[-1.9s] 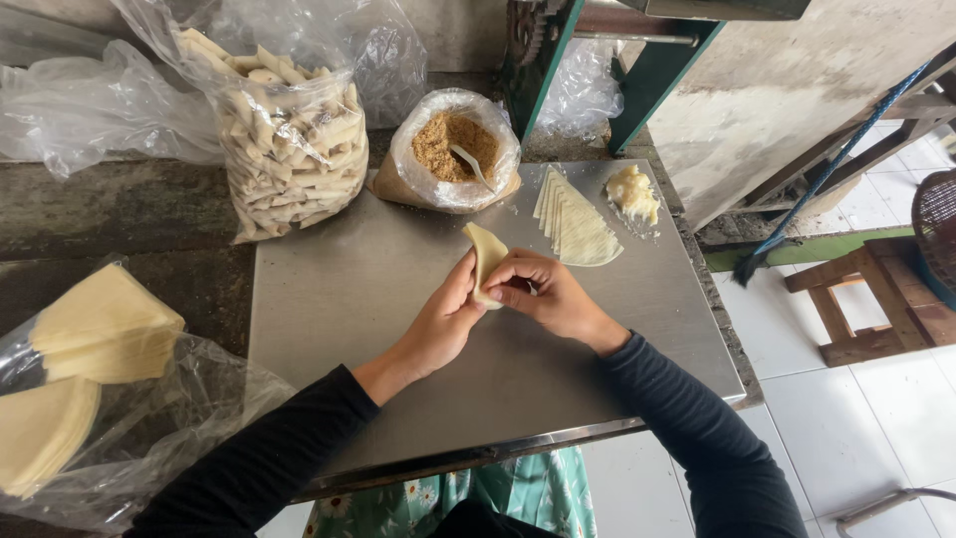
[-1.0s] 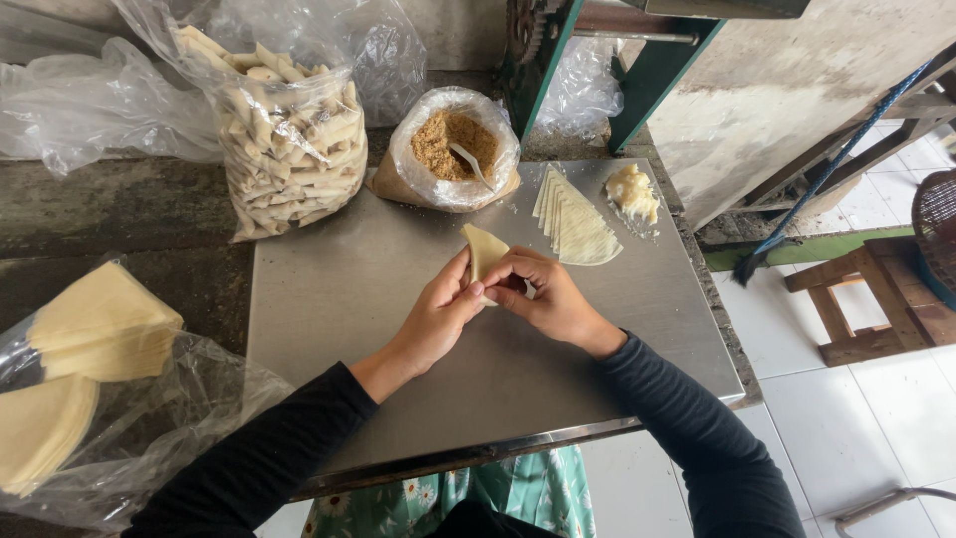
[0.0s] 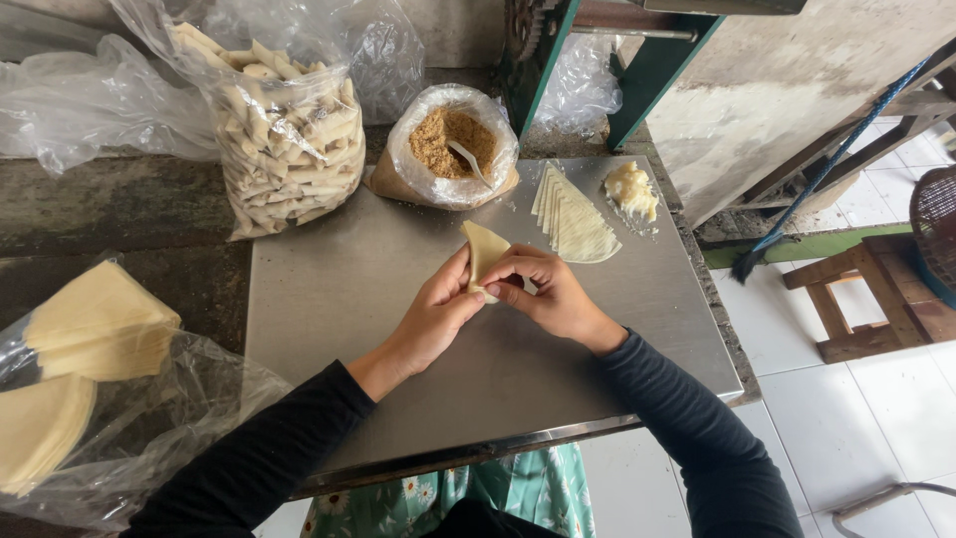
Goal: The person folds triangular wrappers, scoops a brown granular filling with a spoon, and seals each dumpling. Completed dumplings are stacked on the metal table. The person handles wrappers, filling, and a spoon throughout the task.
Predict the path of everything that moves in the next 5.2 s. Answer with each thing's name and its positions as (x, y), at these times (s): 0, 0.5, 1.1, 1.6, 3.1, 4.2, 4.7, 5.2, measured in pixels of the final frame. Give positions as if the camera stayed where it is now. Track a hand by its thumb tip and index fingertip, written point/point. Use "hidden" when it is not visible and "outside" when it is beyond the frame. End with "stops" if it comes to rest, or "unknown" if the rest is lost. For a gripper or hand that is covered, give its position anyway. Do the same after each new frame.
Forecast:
small stack of triangular wrappers: (484, 253) (484, 262) (481, 274) (498, 281) stops
thin triangular wrapper: hidden hidden (502, 262) (552, 241) (582, 210) (622, 203) (578, 230) (579, 228)
left hand: (480, 296)/(484, 237) (483, 285)/(481, 240) (476, 283)/(476, 243) (483, 292)/(492, 255) stops
right hand: (491, 291)/(485, 283) (493, 282)/(493, 280) (512, 258)/(498, 266) (564, 210)/(548, 210) (595, 224)/(587, 217) (639, 187)/(636, 181) (584, 240)/(572, 234) (584, 247)/(569, 243)

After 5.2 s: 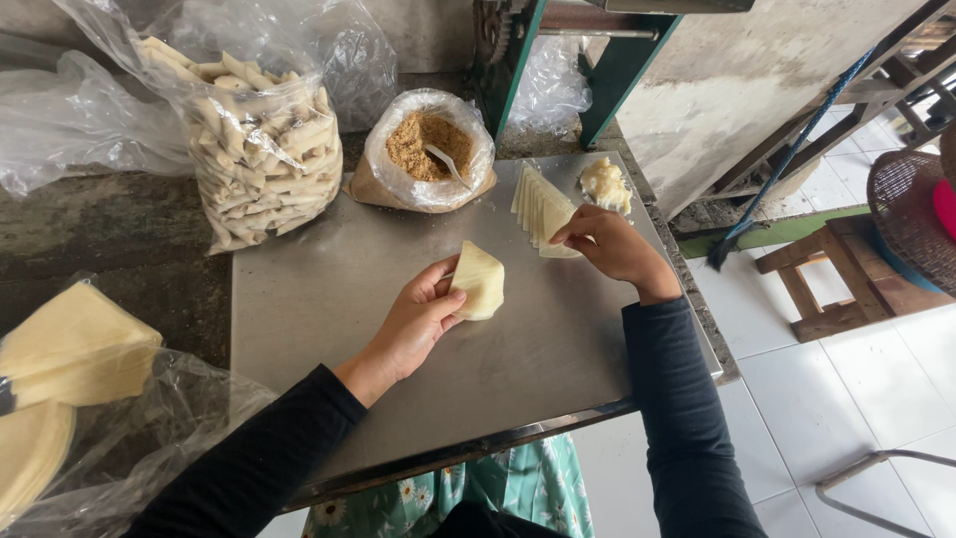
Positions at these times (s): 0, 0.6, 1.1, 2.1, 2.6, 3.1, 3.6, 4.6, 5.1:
thin triangular wrapper: hidden hidden hidden (470, 277) (587, 195) (561, 234) (560, 231) (572, 249) (572, 249)
right hand: (566, 241)/(551, 238) (563, 246)/(551, 243) (530, 269)/(530, 243) (477, 305)/(473, 287) (590, 187)/(585, 182) (571, 246)/(563, 244) (569, 260)/(560, 252) (489, 312)/(475, 290) (493, 294)/(480, 285)

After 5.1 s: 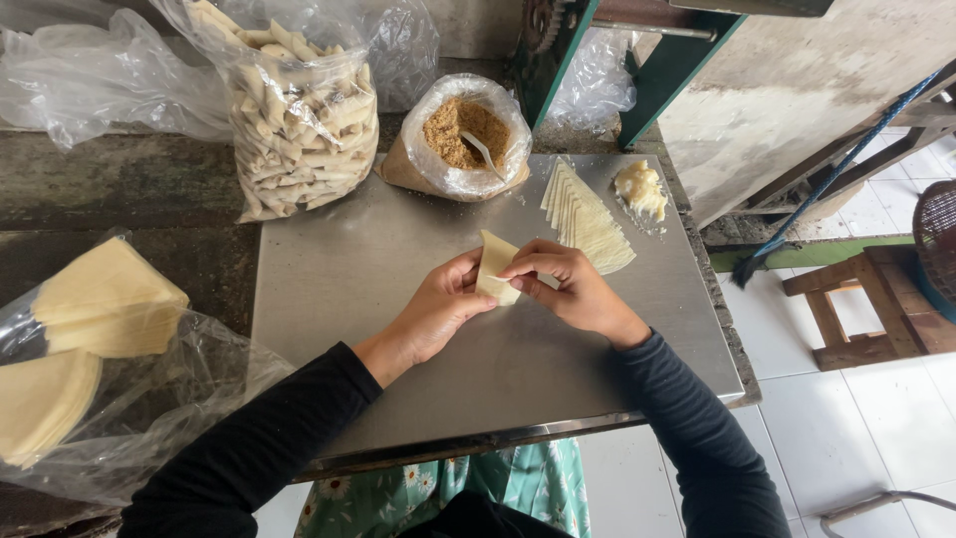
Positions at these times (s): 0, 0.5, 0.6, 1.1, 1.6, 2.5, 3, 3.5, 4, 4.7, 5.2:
thin triangular wrapper: hidden (582, 214) (613, 194) (638, 194) (598, 235) (596, 243) (595, 247) (606, 249) (606, 249) hidden hidden
thin triangular wrapper: hidden hidden hidden hidden hidden hidden hidden hidden (544, 258) (598, 252) (598, 250)
left hand: (495, 297)/(503, 250) (488, 287)/(503, 257) (487, 287)/(503, 258) (483, 274)/(496, 254) unknown
right hand: (515, 286)/(503, 276) (618, 203)/(606, 195) (648, 190)/(637, 180) (653, 178)/(646, 170) (615, 248)/(604, 239) (605, 268)/(592, 258) (595, 283)/(587, 252) (504, 307)/(506, 275) (571, 248)/(552, 241) (628, 261)/(605, 252) (627, 277)/(601, 260)

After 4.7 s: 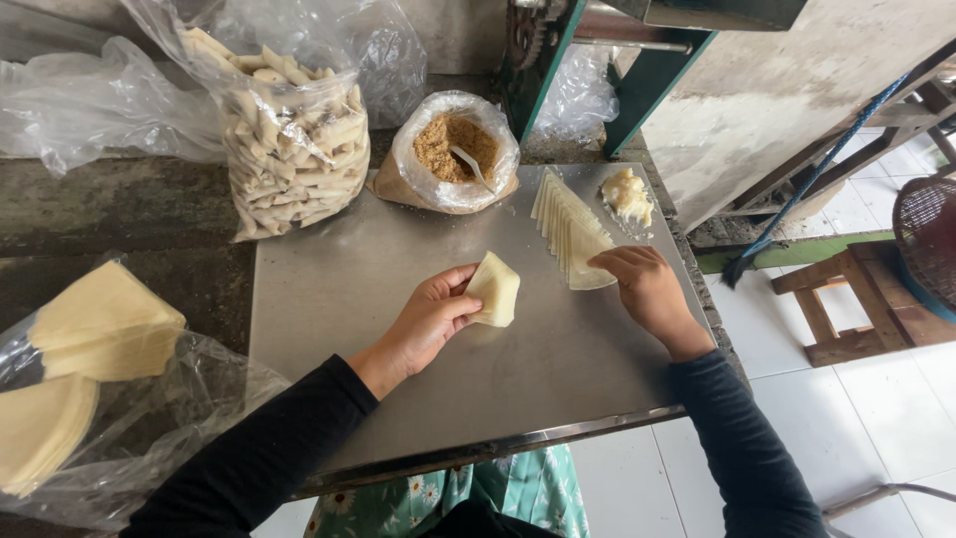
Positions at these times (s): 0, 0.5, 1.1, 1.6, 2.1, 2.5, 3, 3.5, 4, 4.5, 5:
small stack of triangular wrappers: (493, 290) (493, 287) (488, 275) (476, 275) (478, 271) (478, 274) (479, 273) (467, 261) (468, 263) (476, 251) (479, 251)
thin triangular wrapper: hidden hidden hidden (500, 258) (616, 207) (584, 271) (582, 268) (602, 271) stops
left hand: (477, 301)/(493, 269) (480, 298)/(491, 265) (489, 305)/(488, 257) (470, 291)/(479, 253) (466, 291)/(475, 254) (467, 292)/(476, 254) (467, 294)/(476, 253) (467, 280)/(471, 247) (468, 283)/(474, 260) (468, 279)/(475, 256) (473, 282)/(481, 252)
right hand: (618, 267)/(595, 259) (617, 283)/(591, 268) (499, 301)/(495, 289) (513, 243)/(493, 243) (610, 224)/(607, 218) (601, 269)/(589, 262) (589, 289)/(581, 277) (480, 292)/(480, 270) (476, 293)/(477, 285) (482, 293)/(487, 282) (488, 283)/(495, 270)

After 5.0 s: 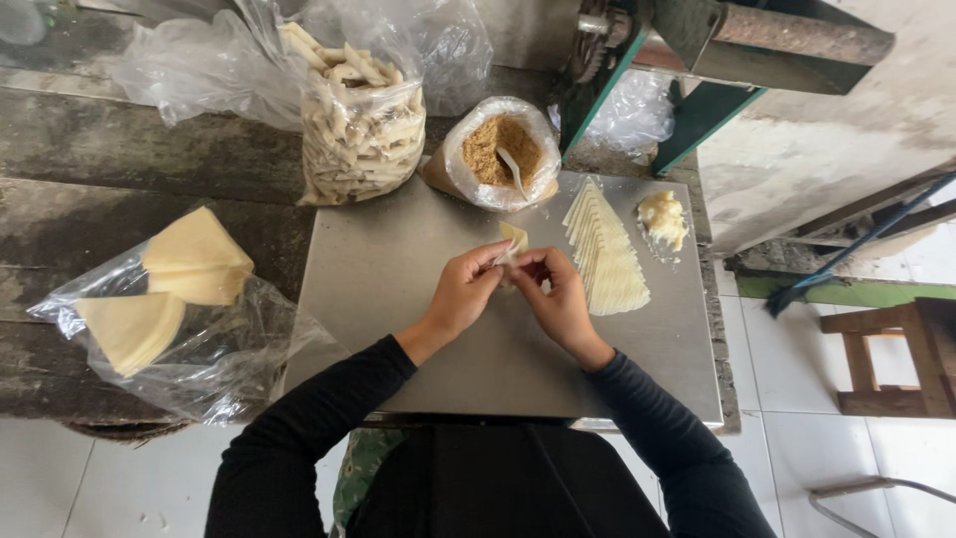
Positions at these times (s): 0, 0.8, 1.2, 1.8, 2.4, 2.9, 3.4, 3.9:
small stack of triangular wrappers: (511, 242) (499, 256) (504, 259) (513, 262) (540, 281) (525, 279) stops
thin triangular wrapper: hidden (622, 257) (610, 273) (616, 270) (626, 284) hidden hidden hidden
thin triangular wrapper: hidden hidden hidden hidden hidden (631, 261) (615, 278) (616, 276)
left hand: (501, 269)/(513, 242) (481, 255)/(494, 236) (484, 257)/(497, 237) (495, 261)/(507, 240) (529, 301)/(539, 279) (513, 280)/(525, 261) stops
right hand: (514, 273)/(522, 262) (651, 257)/(635, 248) (630, 288)/(614, 277) (596, 313)/(602, 278) (531, 323)/(550, 292) (662, 259)/(659, 248) (623, 294)/(613, 281) (608, 306)/(601, 291)

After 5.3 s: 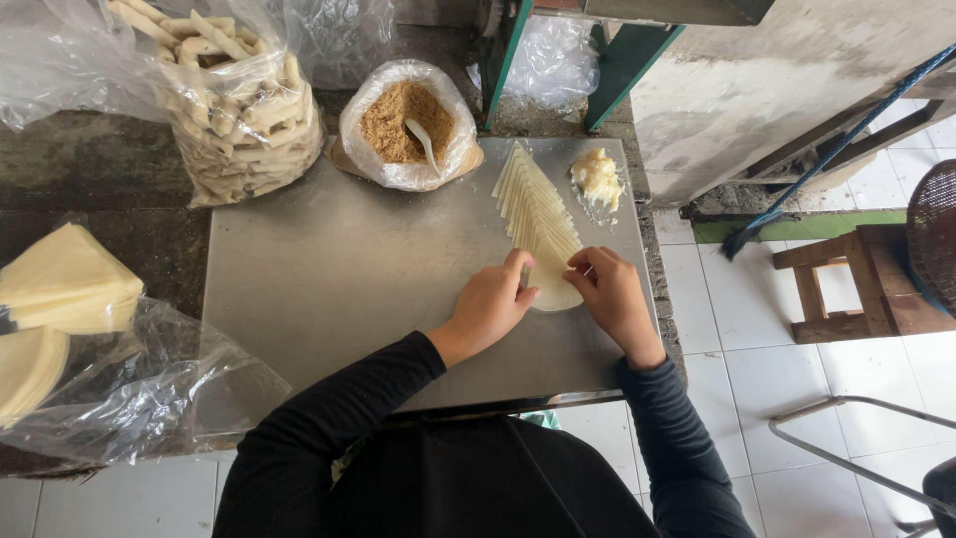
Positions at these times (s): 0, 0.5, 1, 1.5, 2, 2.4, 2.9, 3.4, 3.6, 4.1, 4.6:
left hand: (537, 290)/(529, 264) (541, 274)/(507, 210) (546, 272)/(504, 211) (549, 266)/(505, 207) (537, 325)/(537, 294) (539, 311)/(536, 308) (554, 271)/(511, 202) (549, 270)/(507, 207) stops
right hand: (567, 273)/(574, 260) (640, 219)/(616, 179) (636, 222)/(610, 196) (586, 238)/(564, 227) (587, 237)/(561, 227) (592, 240)/(570, 231) (574, 247)/(548, 241) (582, 252)/(533, 231) (588, 238)/(548, 217) (577, 247)/(528, 247) (566, 220)/(524, 215)

